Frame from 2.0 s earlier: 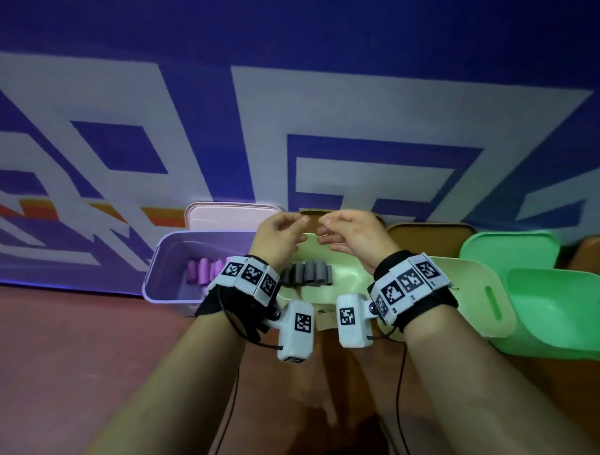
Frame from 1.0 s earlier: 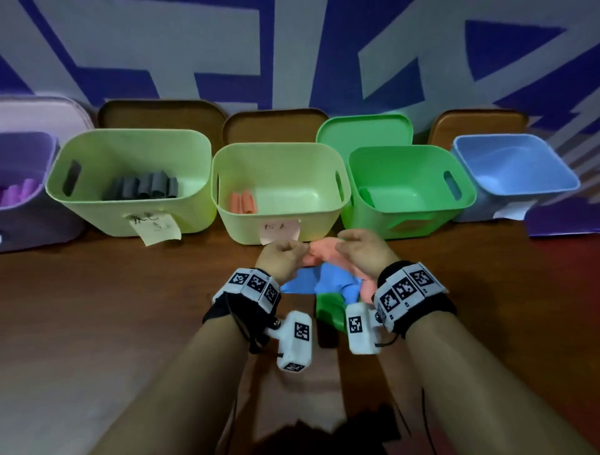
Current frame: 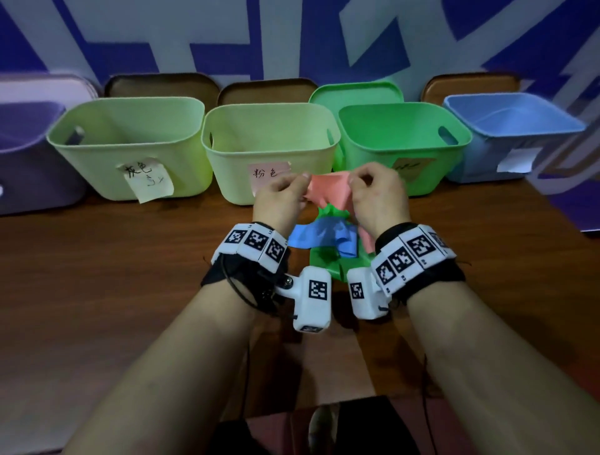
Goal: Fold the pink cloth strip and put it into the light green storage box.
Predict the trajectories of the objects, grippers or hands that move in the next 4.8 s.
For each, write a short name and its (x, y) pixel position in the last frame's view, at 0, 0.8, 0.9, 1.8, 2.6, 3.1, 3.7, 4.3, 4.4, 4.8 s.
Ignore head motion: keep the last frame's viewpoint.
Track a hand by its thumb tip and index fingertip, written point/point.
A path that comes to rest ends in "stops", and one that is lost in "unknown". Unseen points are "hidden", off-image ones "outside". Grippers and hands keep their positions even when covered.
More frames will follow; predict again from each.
pink cloth strip: (330, 191) (319, 271) (308, 283) (241, 302) (256, 304) (285, 294) (240, 298) (258, 298) (250, 301) (240, 323)
left hand: (305, 175)/(310, 181) (281, 247)/(283, 262) (272, 241)/(275, 256) (221, 215)/(224, 218) (254, 234)/(274, 264) (272, 256)/(273, 254) (221, 214)/(224, 224) (233, 215)/(237, 210) (225, 201)/(231, 207) (186, 124)/(196, 126)
right hand: (353, 172)/(346, 177) (333, 193)/(320, 173) (325, 207)/(316, 185) (335, 228)/(336, 210) (285, 229)/(272, 219) (279, 231)/(273, 210) (261, 250)/(259, 239) (264, 224)/(253, 209) (261, 207)/(253, 205) (239, 152)/(230, 179)

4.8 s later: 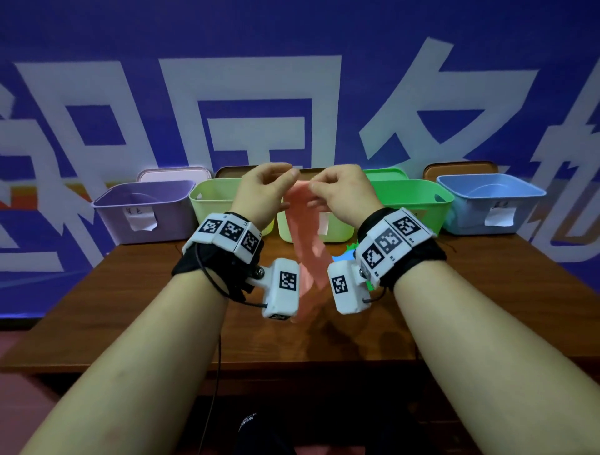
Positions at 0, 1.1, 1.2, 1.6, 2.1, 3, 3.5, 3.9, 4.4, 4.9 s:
pink cloth strip: (307, 242) (331, 213) (329, 213) (315, 227) (309, 218) (307, 257) (325, 258) (323, 255) (326, 274) (325, 280)
left hand: (296, 169)/(297, 171) (277, 251)/(279, 250) (264, 245)/(262, 237) (247, 239)/(240, 222) (276, 252)/(266, 265) (305, 181)/(310, 182) (322, 199)/(324, 200) (321, 193)/(323, 196) (324, 209)/(325, 213) (320, 223)/(320, 220)
right hand: (311, 180)/(309, 186) (373, 175)/(371, 173) (374, 188)/(371, 186) (382, 230)/(377, 226) (340, 194)/(337, 192) (319, 183)/(315, 184) (329, 198)/(328, 200) (327, 191)/(326, 194) (328, 208)/(327, 212) (324, 220)/(323, 217)

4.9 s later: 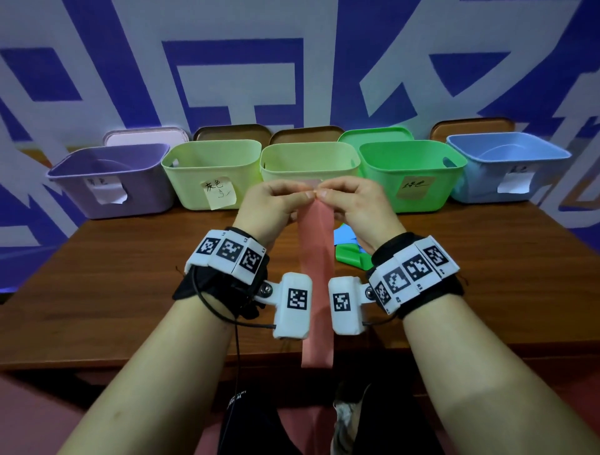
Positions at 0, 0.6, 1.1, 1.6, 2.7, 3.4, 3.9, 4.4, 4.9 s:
pink cloth strip: (318, 267) (312, 270) (316, 271) (312, 272) (312, 268) (303, 250) (301, 244) (305, 248) (306, 239)
left hand: (312, 198)/(312, 195) (303, 201)/(307, 200) (307, 205)/(311, 197) (304, 209)/(310, 198) (304, 199)/(307, 199) (300, 204)/(301, 193) (299, 198)/(299, 195) (300, 198)/(303, 200) (297, 199)/(303, 198)
right hand: (317, 194)/(316, 192) (312, 200)/(311, 196) (313, 200)/(311, 203) (313, 201)/(309, 201) (308, 203)/(312, 197) (307, 196)/(302, 197) (306, 198)/(303, 194) (307, 204)/(302, 194) (307, 198)/(303, 186)

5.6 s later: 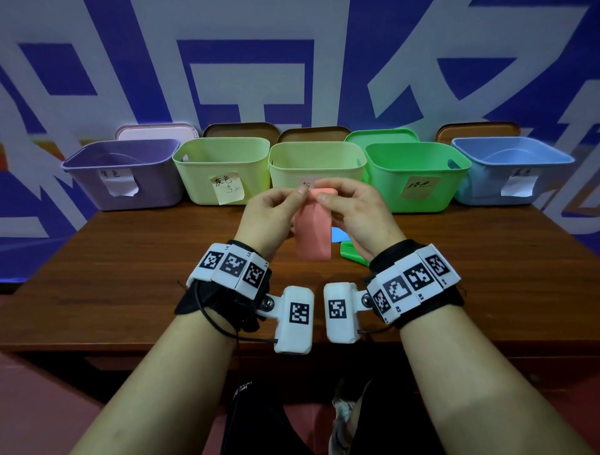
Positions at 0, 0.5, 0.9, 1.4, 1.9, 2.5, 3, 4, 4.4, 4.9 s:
pink cloth strip: (314, 225) (310, 219) (311, 222) (317, 213) (315, 213) (315, 198) (305, 190) (305, 147) (328, 113) (346, 86)
left hand: (305, 189)/(311, 198) (304, 194)/(309, 196) (304, 190)/(311, 203) (313, 203)/(311, 198) (310, 197)/(312, 200) (307, 200)/(306, 192) (300, 198)/(297, 187) (297, 160)/(297, 160) (322, 124)/(324, 122) (342, 97)/(343, 93)
right hand: (315, 196)/(312, 185) (314, 200)/(312, 183) (316, 199)/(311, 186) (321, 204)/(317, 191) (318, 195)/(316, 185) (315, 199)/(313, 191) (312, 193)/(307, 184) (304, 155)/(302, 149) (328, 121)/(326, 113) (348, 88)/(345, 82)

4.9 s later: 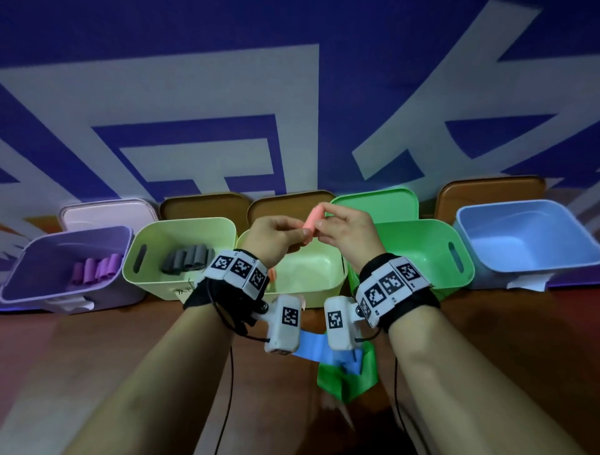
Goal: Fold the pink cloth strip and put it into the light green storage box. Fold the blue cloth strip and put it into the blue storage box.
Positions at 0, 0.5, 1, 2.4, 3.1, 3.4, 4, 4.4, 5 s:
pink cloth strip: (313, 220) (284, 225) (279, 241) (273, 264) (276, 266) (276, 266) (276, 266) (276, 266) hidden
blue cloth strip: (328, 352) (328, 352) (328, 352) (328, 352) (328, 352) (328, 352) (328, 352) (328, 352) (305, 359)
left hand: (309, 232)/(309, 232) (282, 234)/(281, 235) (263, 231)/(263, 239) (242, 232)/(245, 233) (239, 236)/(242, 239) (235, 225)/(237, 231) (286, 310)/(284, 320) (301, 331)/(298, 336) (292, 347)/(292, 358)
right hand: (316, 223)/(313, 206) (293, 230)/(284, 223) (281, 239)/(277, 246) (268, 261)/(269, 261) (273, 238)/(275, 241) (270, 228)/(270, 232) (304, 319)/(307, 326) (310, 321)/(312, 326) (305, 351)/(304, 345)

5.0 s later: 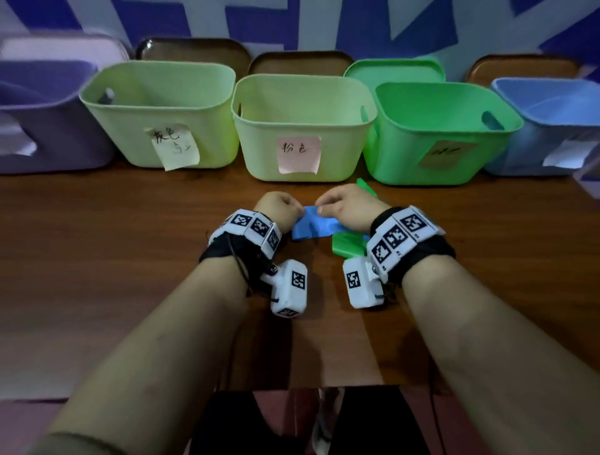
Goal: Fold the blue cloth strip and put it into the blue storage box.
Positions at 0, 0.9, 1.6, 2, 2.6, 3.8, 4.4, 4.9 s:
blue cloth strip: (317, 224) (348, 234) (306, 299) (282, 279) (290, 269) (307, 242) (310, 264) (282, 279)
left hand: (302, 210)/(303, 214) (323, 129)/(324, 124) (288, 176)/(288, 200) (259, 188)/(252, 208) (258, 210)/(256, 227) (233, 234)/(233, 219) (284, 166)/(290, 170) (270, 111)/(291, 107)
right hand: (319, 209)/(316, 208) (366, 155)/(361, 175) (347, 167)/(322, 194) (295, 194)/(298, 231) (290, 212)/(290, 221) (354, 187)/(348, 150) (320, 165)/(311, 145) (321, 107)/(313, 92)

